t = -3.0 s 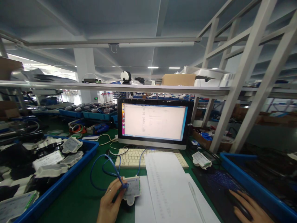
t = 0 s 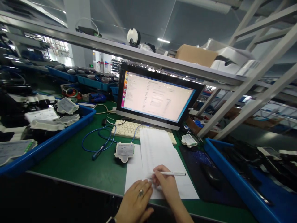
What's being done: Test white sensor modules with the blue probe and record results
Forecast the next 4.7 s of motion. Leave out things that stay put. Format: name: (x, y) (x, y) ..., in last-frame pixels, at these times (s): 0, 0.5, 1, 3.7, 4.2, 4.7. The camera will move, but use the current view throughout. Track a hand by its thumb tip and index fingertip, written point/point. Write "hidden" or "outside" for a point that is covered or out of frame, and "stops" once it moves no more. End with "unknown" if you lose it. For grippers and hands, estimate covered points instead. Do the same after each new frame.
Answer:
left hand: (155, 204)/(155, 189) (148, 193)/(154, 190) (147, 193)/(154, 189) unknown
right hand: (155, 170)/(156, 172) (154, 172)/(158, 180) (154, 172)/(158, 180) (155, 166)/(151, 167) (158, 167)/(161, 173) (159, 168)/(162, 175)

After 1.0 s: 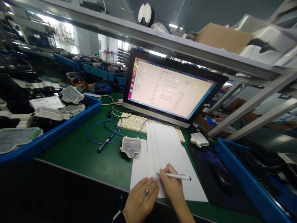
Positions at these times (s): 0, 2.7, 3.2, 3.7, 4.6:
white pen: (174, 176) (173, 169) (178, 171) (179, 173) (179, 173)
right hand: (161, 170)/(165, 178) (162, 163)/(158, 164) (165, 165)/(168, 171) (166, 166)/(170, 174) (167, 168)/(171, 176)

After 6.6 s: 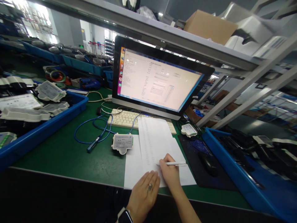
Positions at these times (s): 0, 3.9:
white sensor module: (50, 92) (160, 147)
left hand: (154, 187)/(161, 179) (145, 170)/(134, 147)
right hand: (162, 160)/(167, 167) (180, 142)/(172, 146)

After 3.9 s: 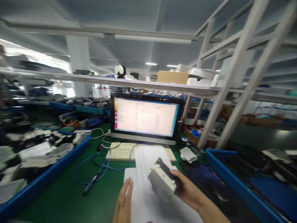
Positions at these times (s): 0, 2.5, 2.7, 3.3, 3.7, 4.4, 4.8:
white sensor module: (162, 180) (124, 173) (124, 174) (123, 174) (121, 175) stops
left hand: (141, 213)/(127, 182) (118, 179)/(109, 174) (117, 181)/(109, 174) (113, 184)/(108, 175) (110, 183)/(108, 175) stops

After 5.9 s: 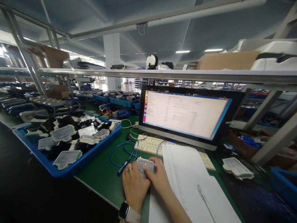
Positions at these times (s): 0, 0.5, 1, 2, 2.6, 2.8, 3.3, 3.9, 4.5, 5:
blue probe with cable: (123, 168) (123, 168) (128, 164) (140, 155) (140, 157) (140, 160) stops
left hand: (141, 170)/(138, 163) (140, 171)/(138, 163) (133, 171)/(129, 160) (140, 160)/(141, 156) (140, 163)/(141, 158) (139, 165)/(141, 159) (138, 167)/(141, 160) stops
right hand: (148, 169)/(148, 162) (148, 169)/(148, 162) (152, 164)/(150, 159) (154, 165)/(151, 159) (166, 168)/(162, 162) (217, 189)/(211, 178) outside/(282, 219) outside/(273, 215) stops

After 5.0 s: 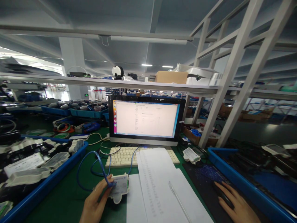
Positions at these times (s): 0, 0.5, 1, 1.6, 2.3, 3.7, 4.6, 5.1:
blue probe with cable: (110, 183) (110, 183) (83, 197) (90, 206) stops
white pen: (179, 201) (179, 201) (179, 201) (190, 192) (176, 210) (177, 211) hidden hidden
left hand: (110, 191)/(113, 180) (110, 190)/(113, 180) (90, 198)/(88, 192) outside outside outside unknown
right hand: (220, 195)/(215, 184) (220, 196)/(215, 184) (198, 200)/(204, 211) (179, 200)/(183, 203) (161, 209)/(168, 218) (162, 208)/(169, 218) unknown

